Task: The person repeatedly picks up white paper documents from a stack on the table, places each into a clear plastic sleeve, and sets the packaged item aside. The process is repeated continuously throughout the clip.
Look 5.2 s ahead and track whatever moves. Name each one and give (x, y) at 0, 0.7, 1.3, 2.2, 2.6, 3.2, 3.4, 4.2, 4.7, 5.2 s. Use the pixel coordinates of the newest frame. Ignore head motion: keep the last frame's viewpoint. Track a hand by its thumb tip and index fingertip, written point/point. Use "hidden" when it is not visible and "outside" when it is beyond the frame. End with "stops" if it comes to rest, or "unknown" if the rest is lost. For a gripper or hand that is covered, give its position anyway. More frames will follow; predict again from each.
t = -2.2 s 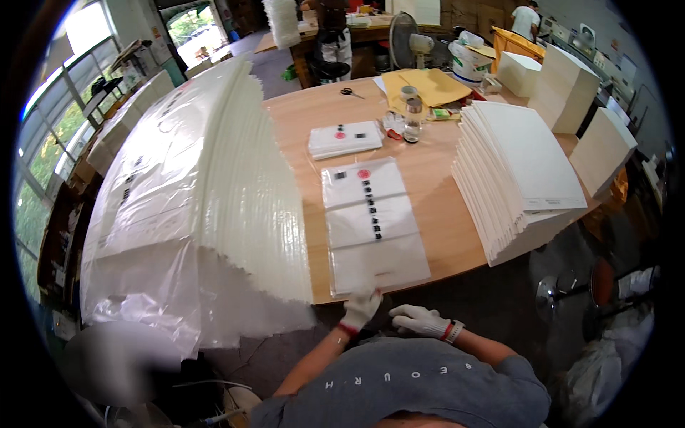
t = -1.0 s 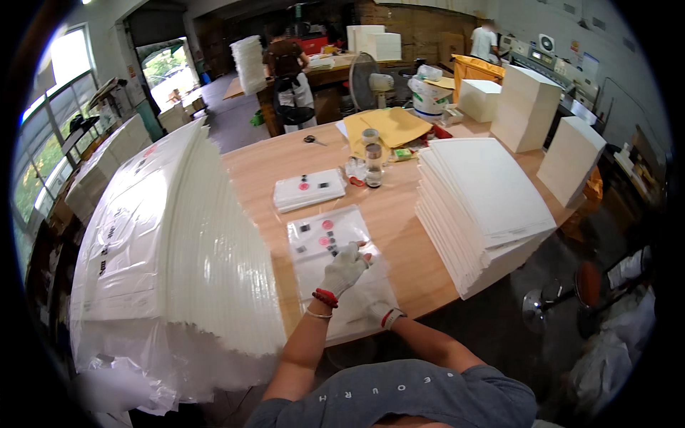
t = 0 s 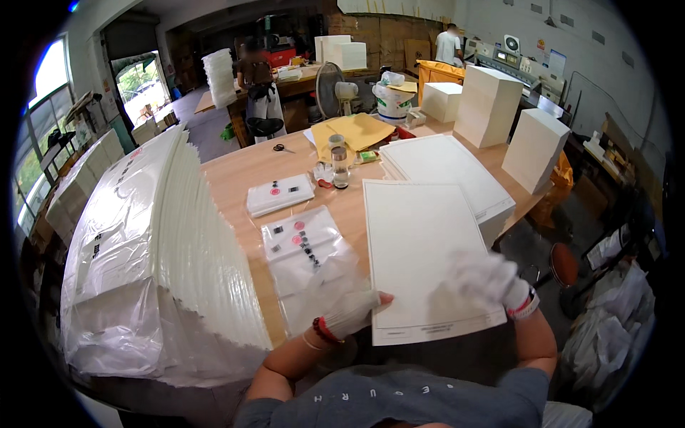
clear printed plastic sleeve: (316, 273) (313, 265) (316, 249) (344, 299) (345, 302) (110, 228) (116, 225) stops
white paper document: (426, 260) (372, 290) (351, 306) (345, 301) (344, 299) (113, 214) (119, 211) stops
clear printed plastic sleeve: hidden hidden hidden (302, 243) (302, 243) (302, 243) (302, 243) (319, 262) (318, 256) (317, 262)
left hand: (385, 294)/(392, 286) (328, 272)/(317, 255) (327, 291)/(321, 280) (325, 367)/(323, 366) (347, 341)/(347, 339) (40, 305)/(49, 306) (145, 367)/(140, 360) (332, 289)/(328, 289) (322, 246)/(322, 238) (318, 264)/(309, 246)
right hand: (461, 282)/(452, 270) (405, 315)/(402, 308) (369, 268)/(371, 257) (406, 340)/(405, 332) (387, 342)/(379, 338) (169, 317)/(161, 317) (249, 346)/(233, 339) (338, 296)/(333, 296) (320, 303)/(319, 289) (434, 251)/(437, 230)

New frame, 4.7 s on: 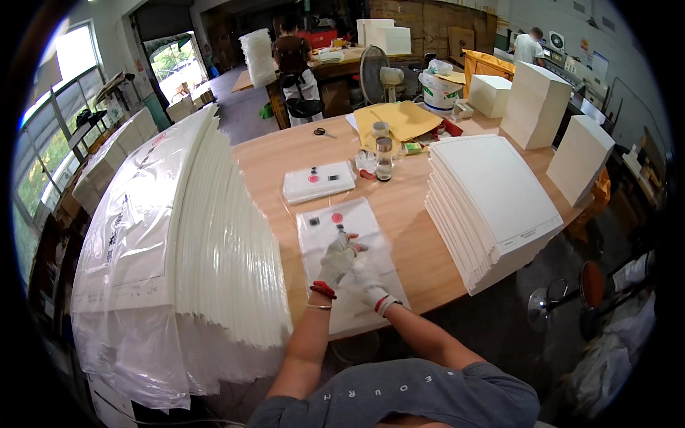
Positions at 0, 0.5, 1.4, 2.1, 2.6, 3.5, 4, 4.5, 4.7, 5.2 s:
clear printed plastic sleeve: (351, 257) (351, 269) (356, 276) (349, 270) (344, 264) (375, 301) (365, 285) (94, 265) (126, 240) (126, 240)
white paper document: (500, 187) (500, 187) (464, 275) (387, 297) (374, 306) (374, 298) (364, 281) (91, 245) (128, 229) (128, 229)
clear printed plastic sleeve: hidden hidden hidden hidden hidden (337, 234) (337, 234) (337, 234) (337, 234) (349, 268)
left hand: (357, 246)/(357, 237) (352, 269)/(344, 248) (421, 331)/(425, 311) (397, 295)/(394, 285) (335, 297)/(339, 287) (343, 369)/(341, 368) (379, 374)/(376, 369) (48, 322)/(48, 318) (142, 366)/(140, 351) (366, 306)/(361, 302)
right hand: (349, 302)/(349, 288) (475, 267)/(482, 245) (511, 286)/(498, 280) (411, 318)/(412, 311) (393, 267)/(400, 264) (432, 355)/(431, 347) (394, 328)/(387, 318) (157, 268)/(156, 253) (258, 340)/(223, 322) (396, 355)/(391, 352)

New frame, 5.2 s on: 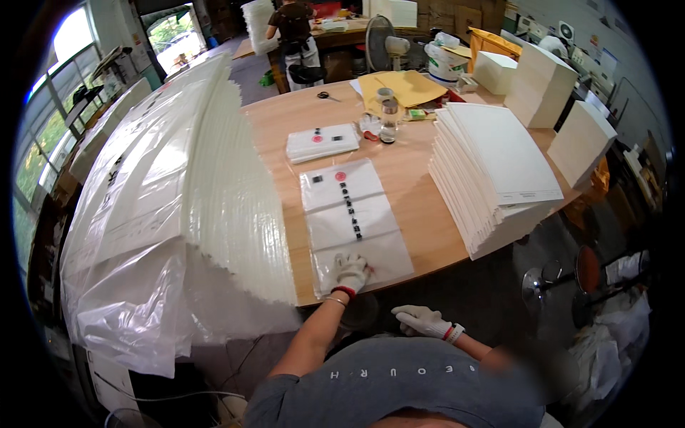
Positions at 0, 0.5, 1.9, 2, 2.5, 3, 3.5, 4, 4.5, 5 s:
clear printed plastic sleeve: (354, 225) (351, 220) (357, 224) (357, 224) (357, 224) (360, 213) (356, 211) (372, 257) (375, 261) (288, 197)
white paper document: (505, 152) (505, 152) (508, 190) (487, 217) (483, 212) (391, 244) (372, 262) (374, 268) (375, 258) (283, 175)
left hand: (369, 265)/(364, 261) (348, 236)/(346, 238) (456, 230)/(473, 228) (456, 243)/(465, 243) (428, 292)/(434, 257) (400, 247)/(404, 238) (335, 254)/(328, 241) (346, 316)/(338, 312) (348, 318)/(351, 318) (242, 414)/(253, 383)
right hand: (399, 315)/(394, 312) (374, 254)/(377, 250) (490, 252)/(487, 238) (489, 278)/(487, 261) (448, 274)/(457, 257) (407, 263)/(411, 256) (403, 236)/(408, 225) (420, 301)/(425, 283) (441, 315)/(438, 300) (386, 209)/(368, 189)

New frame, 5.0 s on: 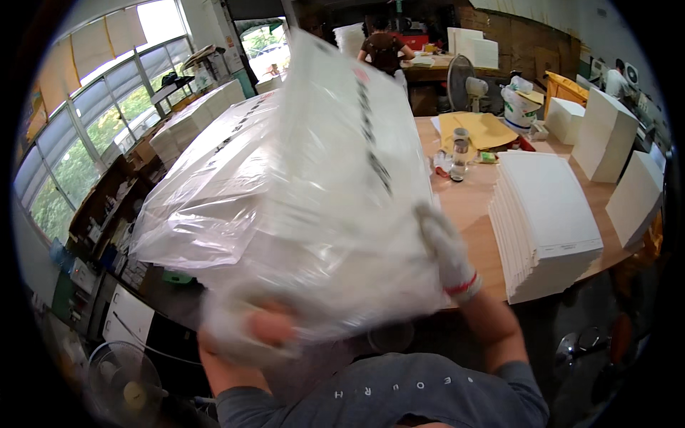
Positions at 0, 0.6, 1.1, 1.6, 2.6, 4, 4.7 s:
clear printed plastic sleeve: (348, 198) (219, 164) stops
white paper document: (348, 182) (225, 153) stops
clear printed plastic sleeve: (402, 214) (402, 214) (407, 247) (404, 245) (415, 234) (415, 244) (417, 265)
white paper document: (551, 200) (551, 200) (551, 200) (551, 200) (554, 192) (430, 281) (418, 299)
left hand: (257, 321)/(277, 309) (283, 307)/(289, 300) (409, 280)/(405, 280) (396, 241)/(397, 242) (462, 280)/(468, 261) (442, 286)/(447, 274) (379, 304)/(377, 299)
right hand: (426, 226)/(416, 209) (386, 203)/(352, 202) (442, 312)/(435, 317) (436, 276)/(438, 265) (548, 235)/(551, 229) (459, 282)/(472, 272) (450, 311)/(451, 299)

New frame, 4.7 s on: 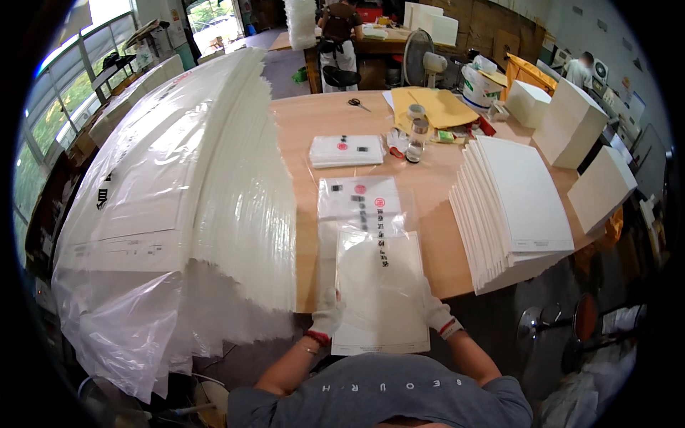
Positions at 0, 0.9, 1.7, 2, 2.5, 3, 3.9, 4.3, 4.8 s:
clear printed plastic sleeve: (377, 257) (385, 271) (125, 171) stops
white paper document: (380, 292) (384, 266) (133, 155) stops
clear printed plastic sleeve: (353, 193) (353, 193) (353, 193) (353, 193) (364, 237) (370, 229) (377, 252) (377, 252) (367, 247)
white paper document: (524, 193) (524, 193) (524, 193) (524, 193) (524, 193) (524, 193) (526, 212) (481, 275) (490, 282)
left hand: (340, 302)/(337, 296) (389, 340)/(387, 337) (176, 324)/(183, 317) (363, 298)/(360, 294) (369, 265)/(365, 265) (379, 221)/(380, 213) (458, 290)/(469, 281) (434, 317)/(440, 297) (397, 281)/(397, 270)
right hand: (415, 304)/(416, 291) (404, 308)/(396, 302) (308, 205)/(252, 197) (420, 270)/(402, 273) (380, 274)/(375, 273) (364, 256)/(365, 245) (509, 264)/(510, 257) (521, 298)/(507, 292) (468, 322)/(482, 307)

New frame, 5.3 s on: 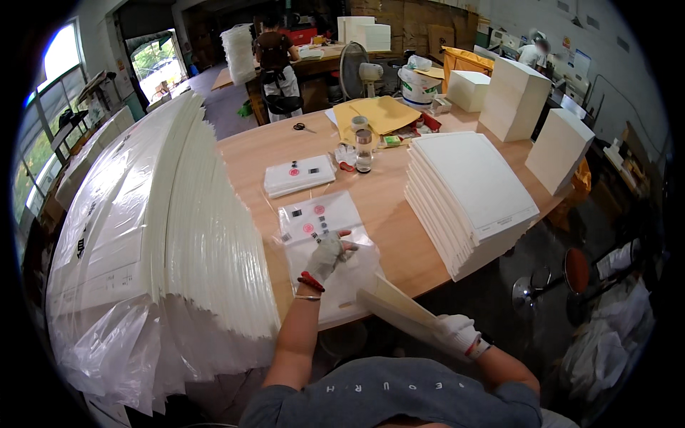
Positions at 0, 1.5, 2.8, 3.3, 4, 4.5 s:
clear printed plastic sleeve: (332, 257) (366, 300) (97, 237) stops
white paper document: (407, 312) (366, 299) (95, 215) (99, 225) stops
clear printed plastic sleeve: hidden (327, 268) (327, 268) (327, 268) (331, 257) (332, 246)
left hand: (346, 238)/(350, 233) (339, 359)/(336, 356) (77, 364)/(79, 356) (349, 299)/(343, 294) (339, 286)/(335, 285) (327, 248)/(330, 244)
right hand: (434, 332)/(432, 325) (416, 351)/(412, 337) (154, 290)/(144, 259) (358, 325)/(356, 324) (371, 318)/(367, 320) (364, 277)/(364, 268)

